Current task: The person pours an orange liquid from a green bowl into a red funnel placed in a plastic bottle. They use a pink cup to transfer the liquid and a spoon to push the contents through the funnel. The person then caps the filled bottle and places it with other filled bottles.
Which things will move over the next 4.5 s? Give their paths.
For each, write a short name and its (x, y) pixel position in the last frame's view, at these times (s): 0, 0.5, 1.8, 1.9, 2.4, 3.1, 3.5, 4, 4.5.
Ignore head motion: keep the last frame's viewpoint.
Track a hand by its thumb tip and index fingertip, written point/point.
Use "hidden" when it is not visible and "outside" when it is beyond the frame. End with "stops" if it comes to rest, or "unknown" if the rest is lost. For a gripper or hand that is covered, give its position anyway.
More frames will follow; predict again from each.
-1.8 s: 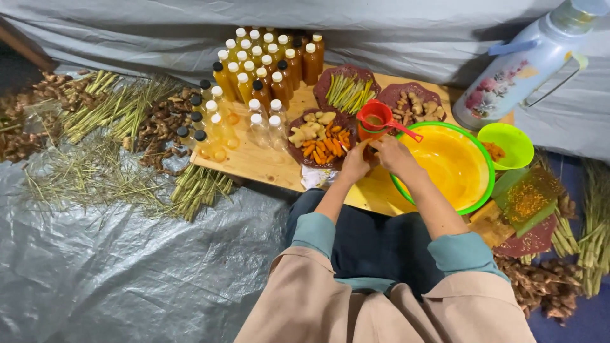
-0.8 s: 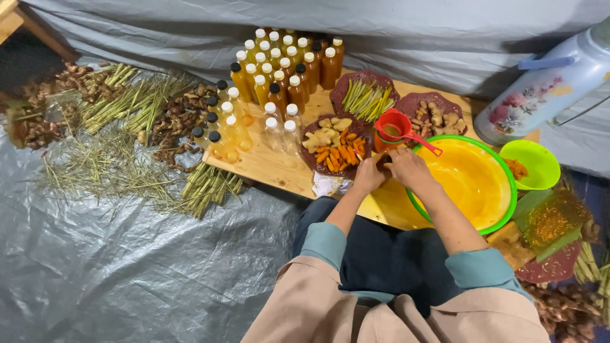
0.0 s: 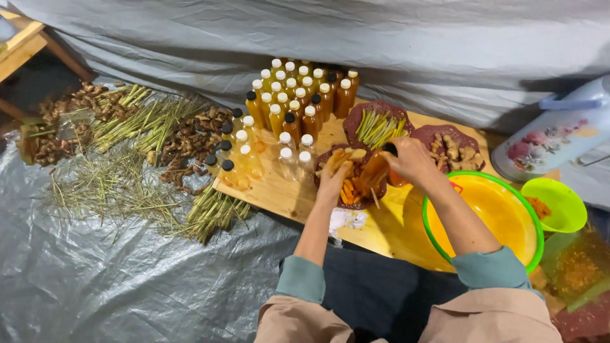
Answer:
black-capped bottle of dark orange drink: (376, 167) (336, 120) (328, 103) stops
black-capped bottle of dark orange drink: (292, 129) (292, 129) (295, 139) (297, 135) (328, 132) (322, 130) (324, 124) (327, 116) (327, 116)
white-capped bottle of dark orange drink: (311, 124) (311, 124) (311, 124) (311, 124) (311, 124) (311, 124) (303, 133) (290, 125) (304, 134)
left hand: (349, 162)/(340, 151) (326, 160)/(325, 147) (321, 159)/(326, 155) (322, 159)/(326, 154) (325, 161)/(329, 154) (327, 163)/(329, 156) stops
right hand: (383, 155)/(388, 149) (342, 115)/(345, 104) (299, 140)/(297, 130) (302, 136)/(300, 126) (332, 129)/(329, 118) (320, 125)/(317, 110) (309, 136)/(306, 120) (294, 124)/(291, 105) (311, 131)/(309, 122)

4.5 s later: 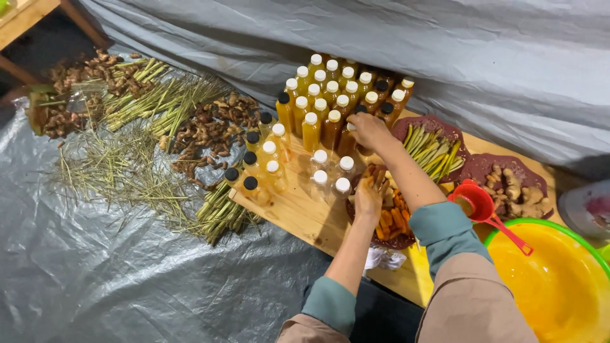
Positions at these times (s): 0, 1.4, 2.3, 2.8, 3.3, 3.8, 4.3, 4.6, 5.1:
white-capped bottle of dark orange drink: (347, 141) (363, 150) hidden hidden (361, 148) (368, 144) (370, 141) (373, 140) (362, 139)
white-capped bottle of amber drink: (331, 131) (331, 131) (328, 127) (349, 137) stops
white-capped bottle of yellow drink: (311, 133) (311, 133) (311, 133) (326, 136) (333, 128) stops
left hand: (371, 177)/(372, 165) (371, 178)/(372, 166) (367, 178)/(372, 170) (363, 171)/(360, 156) (361, 175)/(355, 154) (297, 103)/(283, 91) (292, 99)/(286, 91) (303, 98)/(285, 89) (381, 131)/(380, 104)
right hand: (352, 135)/(351, 123) (354, 125)/(355, 114) (326, 126)/(318, 111) (330, 129)/(327, 119) (340, 118)/(335, 111) (364, 129)/(367, 117) (368, 133)/(374, 119) (371, 134)/(379, 115) (390, 209)/(390, 207)

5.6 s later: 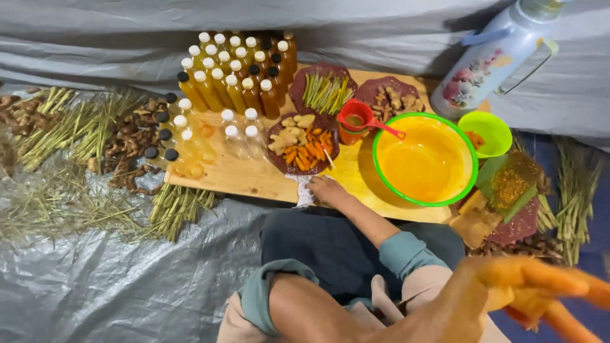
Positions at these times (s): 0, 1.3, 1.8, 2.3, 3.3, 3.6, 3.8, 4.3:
white cloth: (306, 191) (348, 170) (343, 191) (347, 183) (273, 179) (274, 176) (273, 175) (271, 188)
maroon plate of turmeric and ginger: (301, 143) (301, 143) (301, 143) (301, 143) (306, 152) (315, 162) (315, 163) (309, 168)
small pale-handled knife: (328, 157) (328, 157) (328, 157) (328, 157) (335, 164) (345, 179) (344, 191) (344, 191)
left hand: (534, 285)/(580, 271) (349, 210)/(336, 179) (330, 192)/(334, 183) (352, 205)/(354, 192) (282, 186)/(264, 179) (281, 183)/(266, 175) (280, 181)/(265, 175) (361, 156)/(332, 128)
right hand: (313, 196)/(313, 190) (355, 187)/(361, 163) (358, 194)/(352, 181) (361, 196)/(357, 181) (324, 174)/(328, 171) (330, 189)/(334, 183) (340, 195)/(340, 194) (439, 189)/(453, 176)

